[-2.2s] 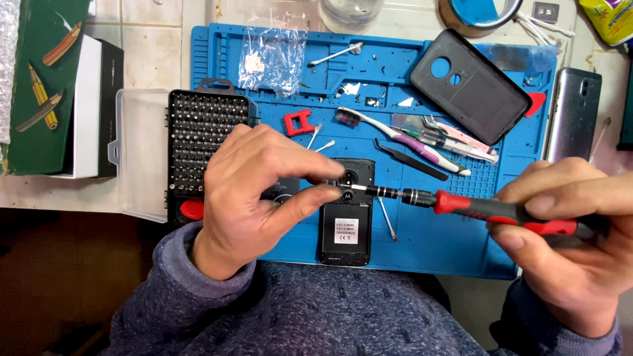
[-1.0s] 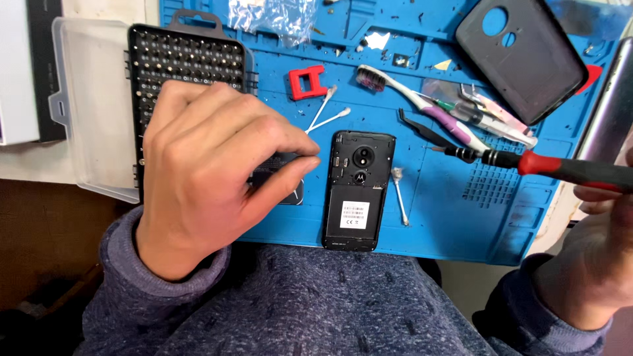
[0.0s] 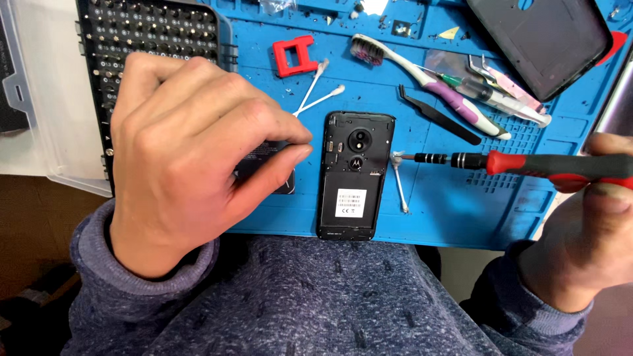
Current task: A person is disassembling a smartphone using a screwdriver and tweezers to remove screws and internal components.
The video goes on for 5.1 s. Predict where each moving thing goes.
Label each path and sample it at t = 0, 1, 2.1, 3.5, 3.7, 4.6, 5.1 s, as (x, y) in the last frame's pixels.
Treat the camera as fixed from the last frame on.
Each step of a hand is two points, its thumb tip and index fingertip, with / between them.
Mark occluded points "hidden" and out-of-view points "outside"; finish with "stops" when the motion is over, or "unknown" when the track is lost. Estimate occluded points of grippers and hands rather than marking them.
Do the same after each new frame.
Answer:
red and black precision screwdriver: (529, 165) (506, 171) (470, 184) (501, 216) (501, 219) (501, 201) (458, 193)
left hand: (312, 123)/(288, 146) (319, 128)/(289, 143) (323, 120)/(289, 142) (336, 179)/(320, 183) (330, 177)/(322, 185) (343, 152)/(307, 153) (321, 124)/(302, 153)
right hand: (616, 197)/(583, 151) (585, 192)/(575, 156) (502, 191)/(521, 168) (604, 267)/(573, 225) (607, 275)/(562, 220) (536, 220)/(538, 184) (473, 195)/(506, 192)

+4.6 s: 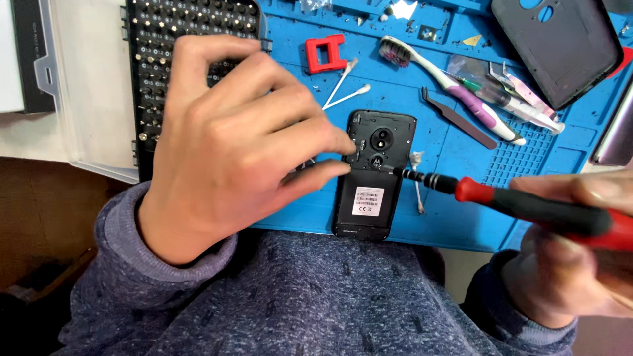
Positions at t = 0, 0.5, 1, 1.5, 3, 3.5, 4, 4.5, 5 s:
red and black precision screwdriver: (514, 203) (474, 194) (466, 200) (422, 211) (421, 214) (449, 234) (440, 220) (453, 223) (484, 239)
left hand: (368, 148)/(336, 146) (347, 120)/(328, 147) (340, 116)/(320, 148) (344, 108)/(330, 141) (429, 228)/(412, 237) (429, 252)/(437, 253) (445, 287)/(431, 249) (466, 299)/(455, 261) (488, 259)/(503, 255)
right hand: (550, 220)/(550, 187) (488, 195)/(521, 192) (511, 220)/(479, 173) (454, 244)/(512, 263) (575, 201)/(626, 167) (549, 178)/outside (536, 180)/outside (515, 215)/(608, 184) (523, 275)/(485, 241)

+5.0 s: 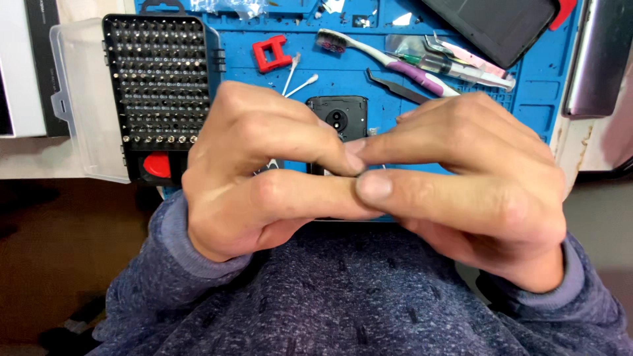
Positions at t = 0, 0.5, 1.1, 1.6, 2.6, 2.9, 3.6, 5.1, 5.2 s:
red and black precision screwdriver: (360, 173) (325, 172) (343, 166) (348, 152) (330, 174) (324, 173) (351, 172) (330, 168) (323, 176)
left hand: (356, 186)/(381, 187) (325, 171)/(300, 153) (261, 134)/(238, 133) (248, 112)/(232, 118) (250, 112)/(239, 119) (252, 117)/(242, 121) (255, 121)/(245, 124) stops
right hand: (396, 199)/(369, 179) (358, 185)/(351, 180) (375, 176)/(366, 163) (359, 178)/(383, 145) (371, 181)/(350, 175) (360, 213)/(368, 196) (351, 191)/(369, 186) (345, 208)/(354, 195) (366, 202)/(354, 201)

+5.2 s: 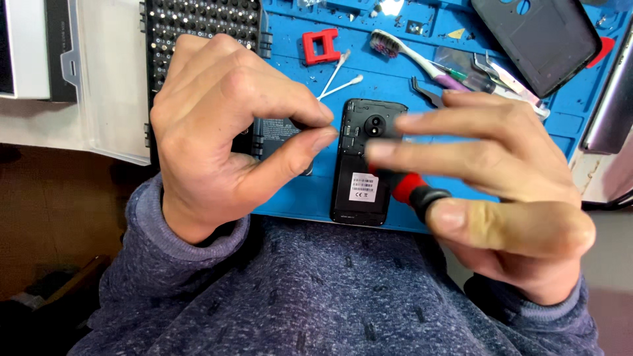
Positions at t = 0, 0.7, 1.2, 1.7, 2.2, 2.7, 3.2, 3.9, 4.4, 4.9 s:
red and black precision screwdriver: (404, 185) (415, 174) (412, 179) (411, 179) (412, 185) (419, 180) (419, 175) (419, 181) (429, 178) (425, 181)
right hand: (452, 219)/(441, 217) (419, 210)/(493, 206) (435, 214)/(456, 199) (450, 218)/(463, 208) (462, 212)/(445, 198) (429, 200)/(467, 203) (421, 218)/(466, 209) (433, 195)/(475, 203) (424, 200)/(487, 201) (419, 202)/(479, 205)

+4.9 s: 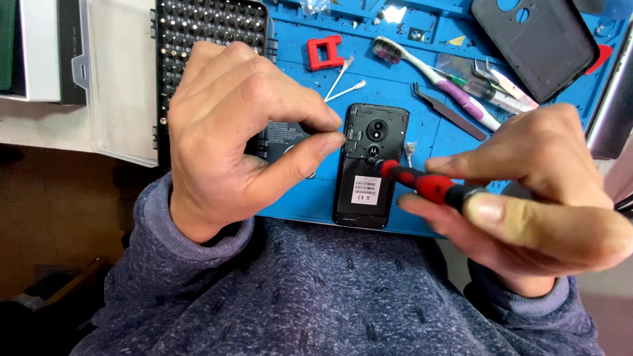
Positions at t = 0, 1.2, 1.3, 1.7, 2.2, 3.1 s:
red and black precision screwdriver: (425, 183) (413, 179) (405, 171) (402, 176) (465, 167) (454, 154)
left hand: (342, 123)/(327, 125) (340, 126)/(327, 125) (340, 126)/(327, 125) (338, 128)/(329, 124) (339, 126)/(329, 125) (342, 132)/(338, 114)
right hand: (420, 204)/(477, 206) (409, 210)/(451, 213) (408, 203)/(442, 184) (404, 200)/(436, 189) (427, 182)/(512, 172) (512, 180)/(581, 164)

